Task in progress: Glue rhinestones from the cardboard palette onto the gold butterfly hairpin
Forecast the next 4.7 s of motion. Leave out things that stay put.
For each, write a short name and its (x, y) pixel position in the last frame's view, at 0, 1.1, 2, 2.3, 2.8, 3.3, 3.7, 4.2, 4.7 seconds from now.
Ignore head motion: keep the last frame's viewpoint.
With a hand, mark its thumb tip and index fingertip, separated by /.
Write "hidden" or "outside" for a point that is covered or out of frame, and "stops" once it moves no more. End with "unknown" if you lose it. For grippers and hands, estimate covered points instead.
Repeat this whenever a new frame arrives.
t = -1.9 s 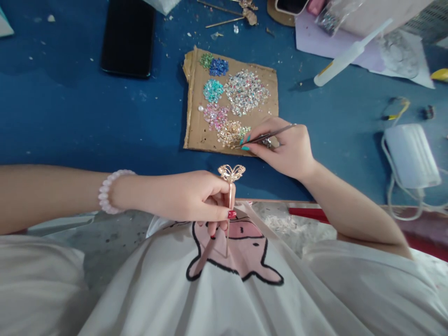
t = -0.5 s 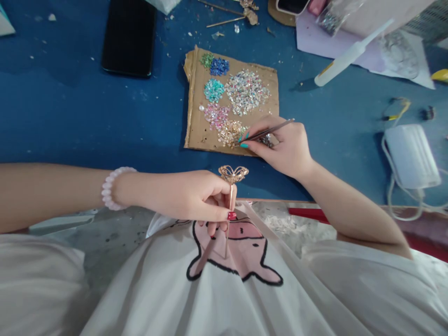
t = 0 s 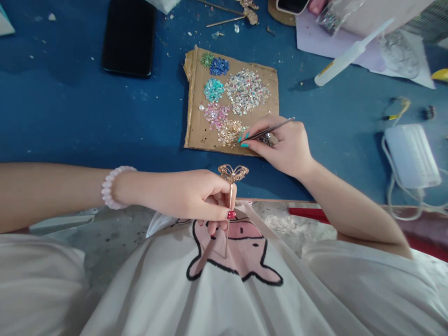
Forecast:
gold butterfly hairpin: (232, 180) (233, 180) (232, 171) stops
metal tweezers: (266, 132) (267, 132) (313, 138) (302, 165) (293, 174) (294, 175) (292, 176) stops
left hand: (233, 218)/(222, 219) (233, 217)/(223, 219) (239, 209)/(224, 209) (230, 204)/(228, 210) (229, 205)/(231, 212) stops
right hand: (243, 142)/(244, 139) (245, 143)/(245, 140) (266, 148)/(275, 146) (252, 170)/(262, 173) (245, 175)/(255, 176) (248, 176)/(253, 175) (245, 175)/(251, 177) stops

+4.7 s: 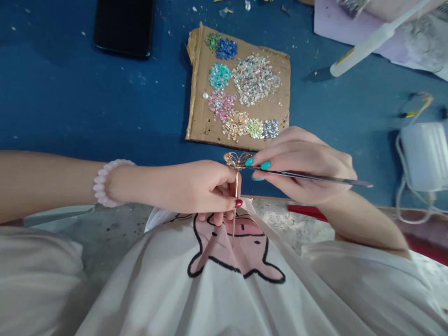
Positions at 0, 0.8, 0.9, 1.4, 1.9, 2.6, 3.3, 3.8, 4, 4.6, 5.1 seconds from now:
gold butterfly hairpin: (237, 168) (238, 168) (238, 168) (238, 168) (237, 169) (237, 169) (239, 174) (239, 176) (239, 176) (236, 178) (235, 178)
metal tweezers: (304, 175) (304, 175) (304, 175) (305, 176) (307, 175) (306, 175) (296, 131) (277, 128) (275, 125) (280, 120) (276, 124)
left hand: (233, 206)/(235, 211) (235, 206)/(233, 212) (240, 204)/(233, 212) (233, 203)/(234, 213) (235, 203)/(233, 213) (234, 202)/(233, 213) (238, 211)/(229, 212) (241, 203)/(228, 215) (243, 200)/(229, 217) (235, 206)/(227, 223) (235, 206)/(233, 227)
right hand: (249, 173)/(260, 179) (250, 174)/(261, 174) (252, 171)/(262, 175) (251, 173)/(263, 175) (252, 172)/(262, 174) (252, 174)/(261, 176) (256, 138)/(260, 138) (248, 136)/(251, 134) (247, 132)/(251, 131) (253, 128)/(256, 127) (250, 134)/(252, 132)

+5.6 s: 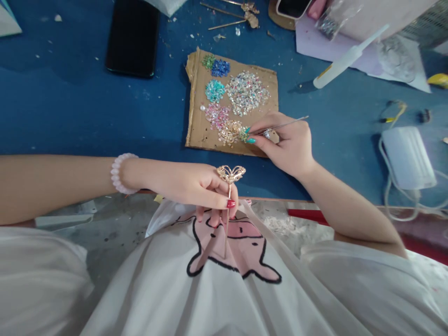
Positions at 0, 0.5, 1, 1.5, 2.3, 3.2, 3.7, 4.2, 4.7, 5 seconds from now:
metal tweezers: (274, 127) (264, 126) (261, 126) (263, 125) (260, 127) (275, 138) (276, 136) (271, 136) stops
right hand: (247, 136)/(244, 134) (242, 131)/(238, 131) (241, 130)/(237, 132) (244, 130)/(240, 131) (241, 131)/(237, 131) (248, 143)/(248, 145) stops

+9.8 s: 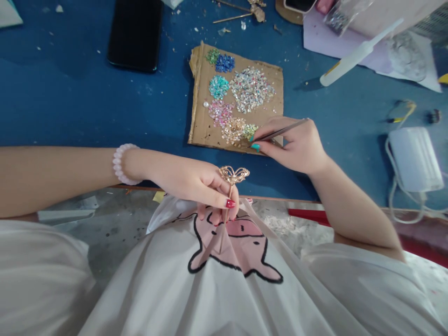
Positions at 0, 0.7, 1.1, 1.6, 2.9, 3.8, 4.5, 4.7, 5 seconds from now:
metal tweezers: (277, 132) (272, 135) (272, 135) (273, 134) (271, 136) (271, 133) (271, 134) (271, 134) (268, 136)

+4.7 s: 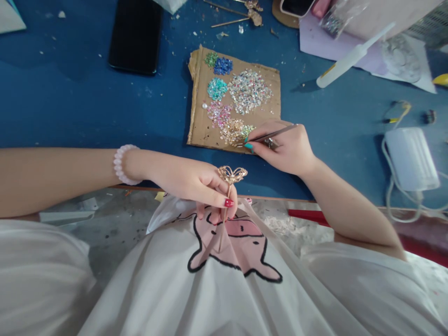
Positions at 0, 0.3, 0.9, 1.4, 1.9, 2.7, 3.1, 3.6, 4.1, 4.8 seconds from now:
gold butterfly hairpin: (231, 181) (231, 181) (231, 181) (231, 181) (231, 181) (231, 181) (232, 181) (231, 181) (232, 179) (233, 153)
metal tweezers: (269, 134) (266, 137) (268, 132) (270, 131) (271, 134) (269, 135) (270, 134) (269, 133) (271, 132) (295, 129)
left hand: (233, 206)/(227, 227) (232, 206)/(227, 227) (232, 205)/(227, 225) (232, 205)/(227, 225) (232, 204)/(227, 226) (231, 204)/(227, 227) (232, 207)/(229, 227) (232, 206)/(233, 226) (235, 204)/(233, 223) (241, 174)/(237, 173)
right hand: (249, 142)/(246, 144) (245, 144)/(242, 143) (246, 140)/(243, 141) (251, 141)/(247, 140) (250, 142)/(248, 141) (248, 143)/(246, 142) (249, 141)/(246, 140) (247, 140)/(245, 140) (248, 141)/(245, 140) (262, 134)/(255, 134)

